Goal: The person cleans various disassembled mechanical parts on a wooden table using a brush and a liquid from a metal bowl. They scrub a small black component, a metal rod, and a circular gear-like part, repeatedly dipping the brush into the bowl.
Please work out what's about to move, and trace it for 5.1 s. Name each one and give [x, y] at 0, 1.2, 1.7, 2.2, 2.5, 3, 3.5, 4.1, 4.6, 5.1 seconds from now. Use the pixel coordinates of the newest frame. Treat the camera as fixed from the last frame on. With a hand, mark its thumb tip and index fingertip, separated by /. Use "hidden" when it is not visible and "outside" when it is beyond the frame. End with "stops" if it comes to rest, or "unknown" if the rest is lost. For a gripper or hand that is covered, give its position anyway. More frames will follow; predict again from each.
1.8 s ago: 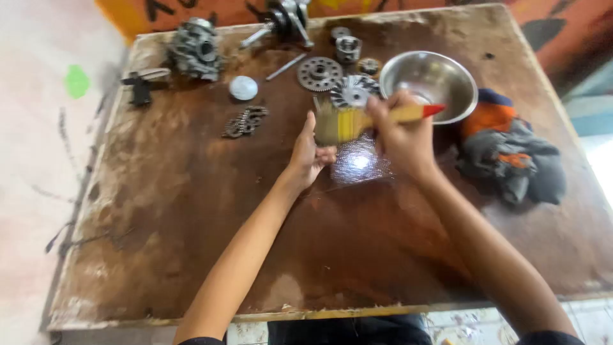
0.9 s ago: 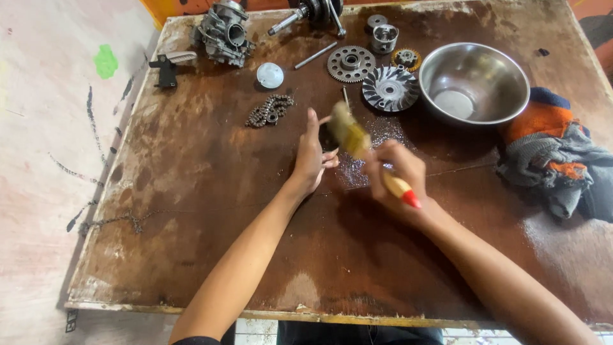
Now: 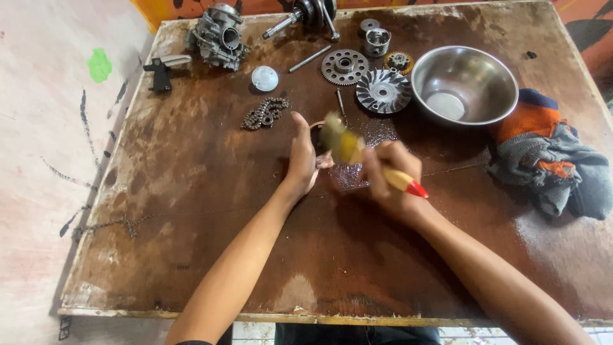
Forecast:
wooden paintbrush with red tip: [368, 159] [366, 165] [366, 166] [365, 165] [362, 166] [361, 161] [358, 168] [358, 169] [355, 168] [363, 162]
small round black cap: [319, 138] [319, 141] [320, 137] [322, 137] [323, 134] [324, 132] [321, 136] [321, 135] [321, 131] [322, 124]
left hand: [294, 115]/[335, 137] [303, 116]/[339, 120] [304, 114]/[331, 117] [305, 112]/[323, 119] [307, 112]/[333, 116] [311, 118]/[336, 121] [313, 123]/[334, 110] [308, 119]/[327, 108] [302, 113]/[331, 116] [308, 116]/[332, 113]
right hand: [360, 159]/[369, 169] [356, 163]/[369, 171] [356, 171]/[364, 180] [359, 167]/[370, 177] [362, 160]/[372, 169] [363, 156]/[370, 165] [364, 159]/[368, 169] [352, 167]/[362, 174] [348, 172]/[358, 180] [357, 171]/[363, 177]

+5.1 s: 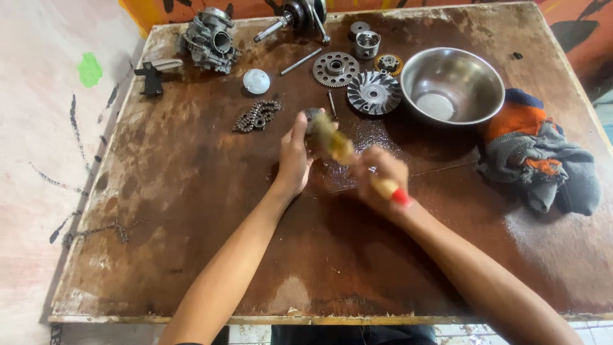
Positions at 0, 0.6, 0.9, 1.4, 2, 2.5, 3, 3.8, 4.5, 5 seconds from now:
wooden paintbrush with red tip: [355, 160] [358, 159] [344, 173] [357, 160] [355, 160] [349, 168] [343, 175] [349, 170] [352, 161] [347, 165]
left hand: [300, 115]/[324, 112] [306, 116]/[324, 108] [298, 115]/[321, 114] [298, 118]/[313, 123] [308, 116]/[321, 120] [310, 118]/[319, 124] [304, 116]/[314, 122] [300, 115]/[322, 129] [303, 115]/[315, 123] [304, 115]/[311, 125]
right hand: [350, 169]/[356, 175] [364, 151]/[367, 162] [344, 168]/[354, 175] [350, 161]/[358, 170] [356, 154]/[363, 162] [354, 162]/[360, 167] [347, 165]/[355, 172] [347, 165]/[354, 168] [357, 155]/[363, 163] [345, 162]/[353, 169]

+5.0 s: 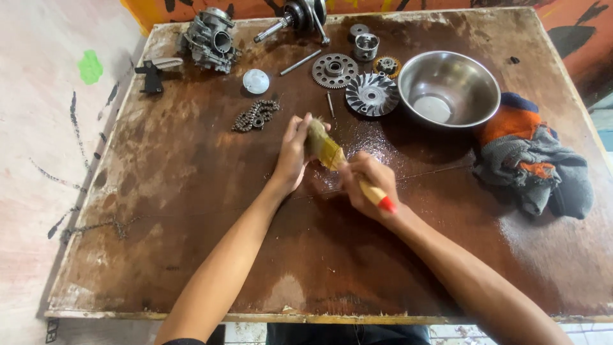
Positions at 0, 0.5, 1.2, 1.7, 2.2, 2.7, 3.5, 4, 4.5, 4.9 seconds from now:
wooden paintbrush with red tip: [346, 167] [347, 172] [346, 173] [348, 170] [348, 171] [351, 164] [259, 127] [245, 115] [202, 82] [198, 77]
small round black cap: [314, 132] [315, 135] [315, 129] [318, 123] [314, 135] [311, 138] [223, 120] [214, 121] [206, 123] [206, 123]
left hand: [304, 117]/[311, 127] [304, 116]/[319, 126] [294, 115]/[313, 117] [301, 118]/[320, 120] [300, 118]/[312, 122] [305, 121]/[313, 128] [219, 112]/[219, 104] [197, 123]/[198, 111] [159, 88]/[130, 65] [156, 85]/[145, 62]
right hand: [344, 164]/[352, 171] [344, 165]/[356, 174] [350, 162]/[359, 166] [352, 160]/[361, 165] [345, 163]/[353, 172] [343, 164]/[355, 172] [234, 115]/[231, 90] [217, 118]/[216, 109] [165, 62]/[179, 61] [173, 70]/[179, 59]

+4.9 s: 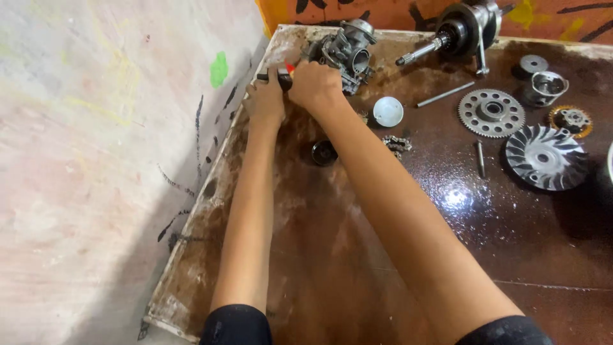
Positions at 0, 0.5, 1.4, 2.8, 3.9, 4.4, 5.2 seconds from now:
wooden paintbrush with red tip: [324, 94] [326, 94] outside [580, 270] [568, 262] [545, 283] [539, 281]
black bracket with silver lever: [281, 78] [277, 72] [476, 172] [482, 194] [465, 181] [466, 179] [474, 188]
left hand: [275, 92]/[270, 66] [286, 78]/[277, 59] [511, 181]/[495, 157] [464, 179]/[487, 163] [447, 172]/[484, 167] [447, 174]/[480, 170] [459, 181]/[483, 159]
right hand: [301, 83]/[309, 71] [301, 82]/[314, 78] outside [574, 279]/[577, 287] [564, 274]/[568, 283] [559, 284]/[565, 288] [542, 286]/[545, 289]

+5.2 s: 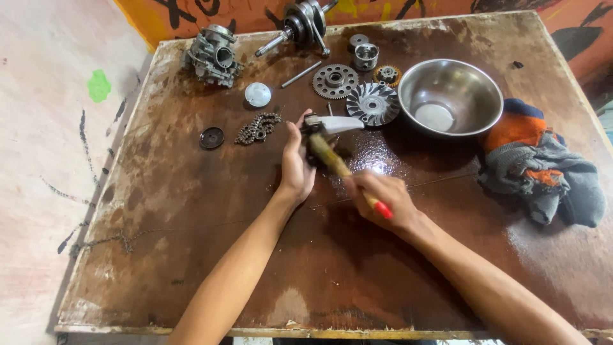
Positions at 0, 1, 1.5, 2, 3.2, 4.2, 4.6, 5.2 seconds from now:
wooden paintbrush with red tip: [349, 176] [364, 162] [354, 162] [348, 178] [360, 164] [358, 164] [377, 150] [363, 162]
left hand: [288, 124]/[311, 109] [304, 124]/[317, 111] [289, 123]/[307, 108] [291, 122]/[312, 107] [297, 121]/[324, 111] [294, 119]/[327, 123] [286, 121]/[320, 120] [297, 121]/[327, 114]
right hand: [352, 180]/[353, 180] [382, 161]/[381, 164] [365, 163]/[365, 159] [353, 171]/[356, 173] [360, 169]/[366, 169] [357, 167]/[362, 171] [375, 154]/[380, 160] [366, 162]/[371, 168]

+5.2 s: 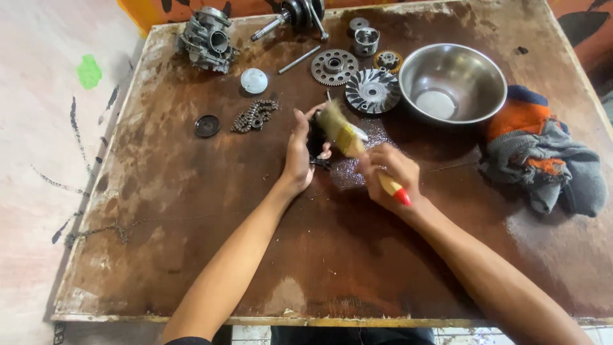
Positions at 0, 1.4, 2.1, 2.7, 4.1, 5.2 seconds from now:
wooden paintbrush with red tip: [362, 153] [360, 155] [362, 151] [356, 172] [350, 173] [393, 143]
black bracket with silver lever: [321, 136] [318, 129] [319, 134] [320, 129] [328, 126] [325, 129]
left hand: [295, 112]/[325, 105] [297, 114]/[327, 109] [295, 114]/[334, 132] [299, 112]/[318, 104] [288, 115]/[301, 92] [328, 126]/[323, 121]
right hand: [365, 154]/[370, 160] [359, 160]/[367, 169] [356, 162]/[364, 170] [360, 172]/[365, 176] [358, 168]/[364, 176] [398, 136]/[404, 148]

